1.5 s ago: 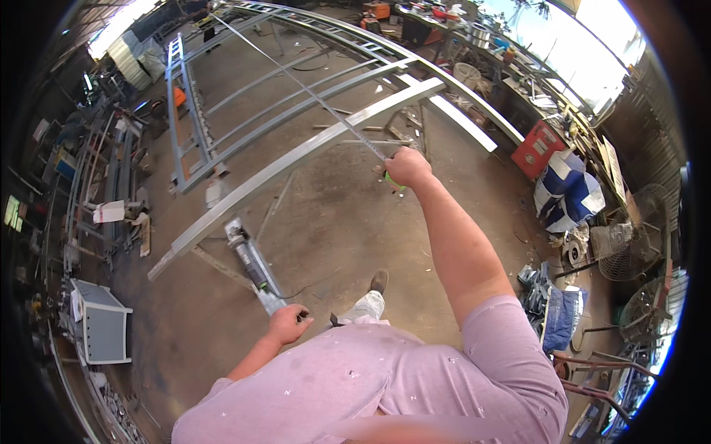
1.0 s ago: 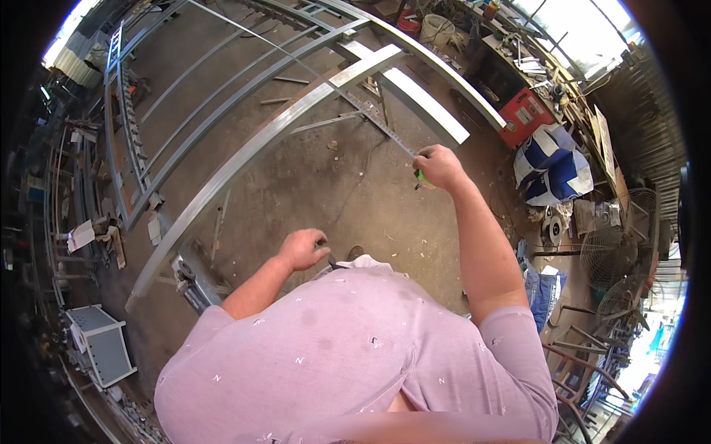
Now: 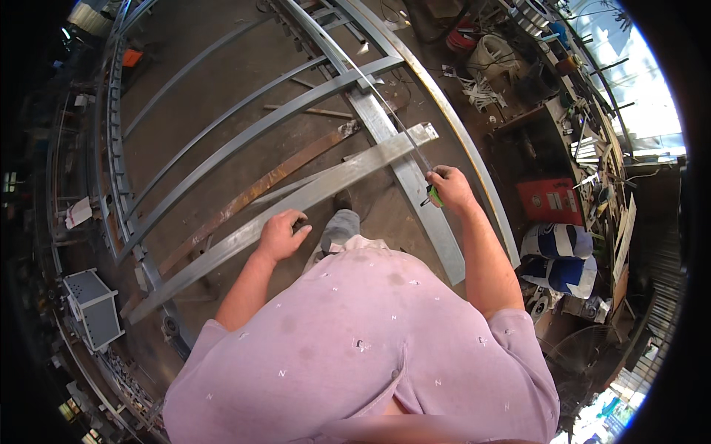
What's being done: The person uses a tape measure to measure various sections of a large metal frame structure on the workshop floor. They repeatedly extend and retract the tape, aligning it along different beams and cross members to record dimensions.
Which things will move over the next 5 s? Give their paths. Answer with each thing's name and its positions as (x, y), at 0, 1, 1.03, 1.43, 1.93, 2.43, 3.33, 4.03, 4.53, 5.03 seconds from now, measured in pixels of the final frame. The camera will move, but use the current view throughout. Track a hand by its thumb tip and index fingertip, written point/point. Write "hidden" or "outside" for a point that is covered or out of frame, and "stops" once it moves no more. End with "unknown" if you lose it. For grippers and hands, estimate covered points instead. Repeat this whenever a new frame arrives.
green and black tape measure: (435, 195) (402, 94) (404, 96) (417, 108) (417, 112) (417, 108) stops
left hand: (308, 229)/(303, 220) (308, 128)/(299, 120) (309, 127)/(300, 119) (307, 130)/(297, 120) (299, 130)/(294, 116) (293, 132)/(290, 116) stops
right hand: (428, 176)/(430, 180) (392, 81)/(393, 86) (396, 82)/(397, 87) (411, 92)/(412, 99) (414, 98)/(416, 103) stops

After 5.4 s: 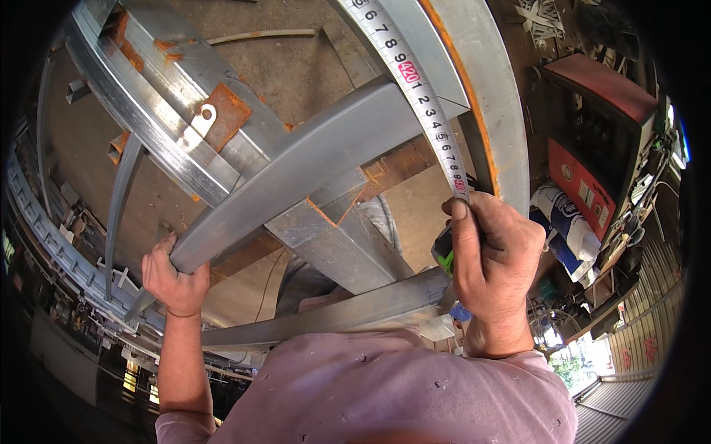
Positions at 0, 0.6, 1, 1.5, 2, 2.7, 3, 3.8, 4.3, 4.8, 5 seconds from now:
green and black tape measure: (448, 251) (449, 254) (451, 252) (448, 247) (444, 218) (458, 216) (437, 237) (305, 308) (241, 357) (226, 341) (221, 339)
left hand: (195, 245)/(172, 235) (198, 247)/(174, 235) (197, 247)/(174, 233) (199, 245)/(178, 232) (212, 230)/(189, 219) (231, 200)/(196, 174) (242, 275)/(207, 262) (274, 311)/(244, 292) (231, 339)/(225, 325) (204, 336)/(209, 330) (204, 338)/(209, 332)
right hand: (459, 210)/(459, 212) (462, 210)/(462, 216) (461, 209)/(461, 216) (458, 202)/(460, 210) (450, 174)/(455, 181) (457, 188)/(447, 191) (423, 220)/(409, 224) (276, 298)/(272, 309) (220, 355)/(222, 353) (212, 347)/(226, 342) (214, 350)/(227, 335)

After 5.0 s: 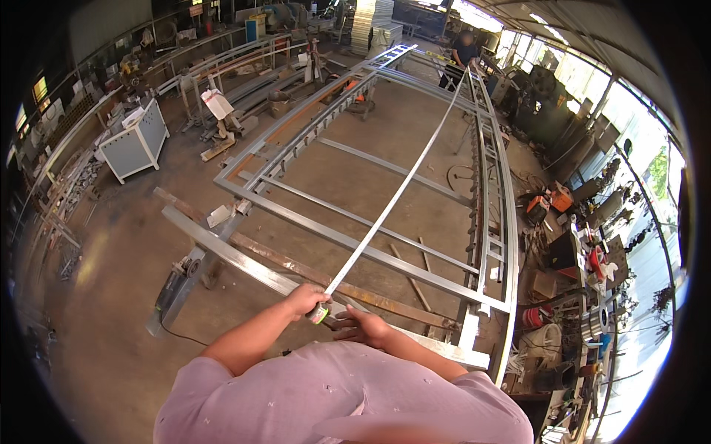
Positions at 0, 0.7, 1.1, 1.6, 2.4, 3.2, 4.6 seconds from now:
green and black tape measure: (318, 313) (370, 312) (393, 306) (404, 324) (422, 335) (440, 339) (456, 340)
left hand: (328, 297)/(330, 302) (378, 293)/(380, 303) (382, 294)/(377, 301) (327, 301)/(316, 296) (324, 304)/(314, 300) (332, 306)/(317, 303) (341, 297)/(327, 297)
right hand: (348, 306)/(335, 318) (389, 289)/(373, 293) (396, 288)/(387, 291) (405, 308)/(399, 310) (423, 319)/(417, 322) (442, 324)/(436, 326) (454, 328)/(449, 330)

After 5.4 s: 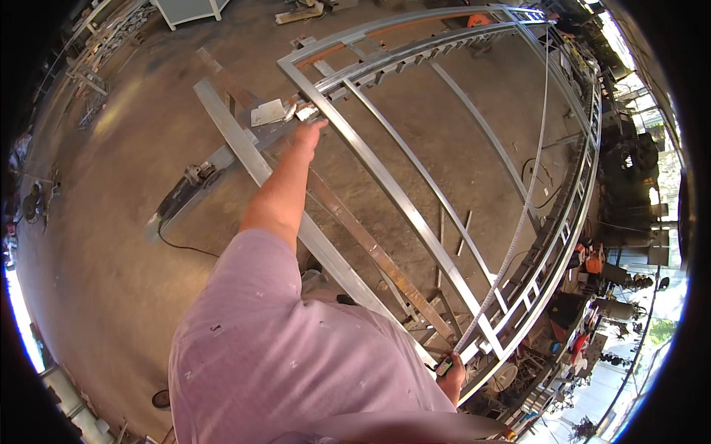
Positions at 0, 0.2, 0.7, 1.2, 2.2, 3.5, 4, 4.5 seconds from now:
green and black tape measure: (444, 367) (440, 368) (433, 355) (424, 355) (439, 353) (458, 359) (468, 385) (465, 384)
left hand: (325, 121)/(308, 121) (330, 123)/(308, 120) (469, 108)/(463, 99) (363, 268)/(357, 253) (372, 282)/(356, 268) (365, 279)/(348, 266) (351, 273)/(339, 261) (447, 299)/(461, 290)
right hand: (454, 353)/(448, 353) (450, 354)/(443, 353) (442, 344)/(435, 343) (433, 344)/(427, 341) (448, 343)/(443, 342) (464, 350)/(458, 350) (476, 380)/(472, 379) (472, 380)/(468, 380)

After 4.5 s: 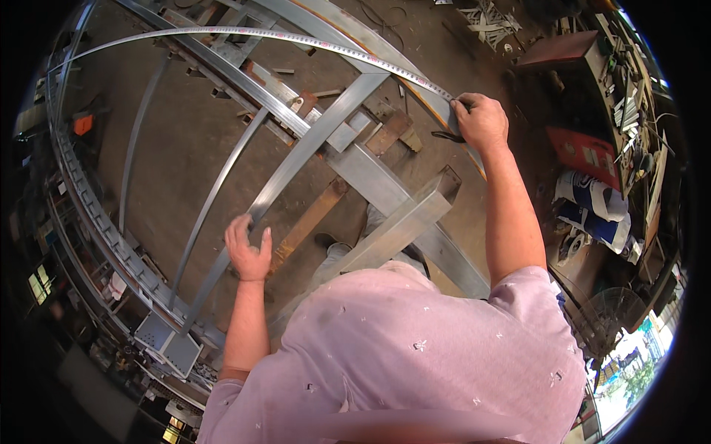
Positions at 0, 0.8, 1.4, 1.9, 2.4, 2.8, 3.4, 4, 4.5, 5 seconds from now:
green and black tape measure: (461, 118) (466, 125) (464, 125) (464, 126) (465, 125) (465, 127) (464, 124) (464, 127) (468, 112) (339, 285)
left hand: (268, 230)/(250, 217) (276, 208)/(261, 185) (274, 212)/(260, 190) (273, 214)/(261, 190) (272, 215)/(260, 190) (271, 217)/(260, 191) (272, 214)/(260, 190) (282, 203)/(265, 186) (294, 221)/(261, 204) (295, 310)/(287, 302)
right hand: (455, 102)/(457, 103) (462, 114)/(462, 112) (462, 114)/(463, 112) (462, 114)/(464, 113) (463, 116)/(465, 115) (464, 118)/(466, 115) (462, 115)/(463, 113) (458, 111)/(462, 114) (458, 106)/(461, 107) (319, 276)/(320, 282)

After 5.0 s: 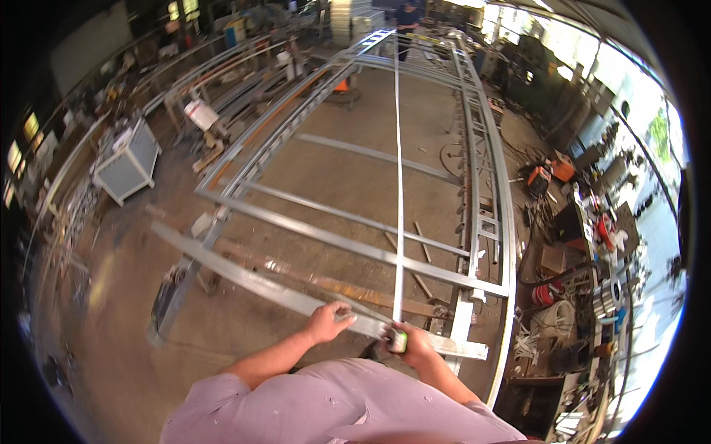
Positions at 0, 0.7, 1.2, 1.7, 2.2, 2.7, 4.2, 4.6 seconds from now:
green and black tape measure: (398, 341) (288, 310) (217, 265) (185, 253) (179, 236) (177, 224) stops
left hand: (356, 318)/(351, 309) (288, 292)/(290, 295) (222, 249)/(221, 254) (191, 241)/(189, 242) (186, 226)/(185, 227) (183, 213)/(183, 215) stops
right hand: (400, 323)/(392, 327) (305, 300)/(290, 318) (335, 275)/(331, 286) (340, 281)/(337, 292) (307, 240)/(316, 243) (305, 222)/(316, 230) (301, 220)/(309, 229) (300, 220)/(308, 228)

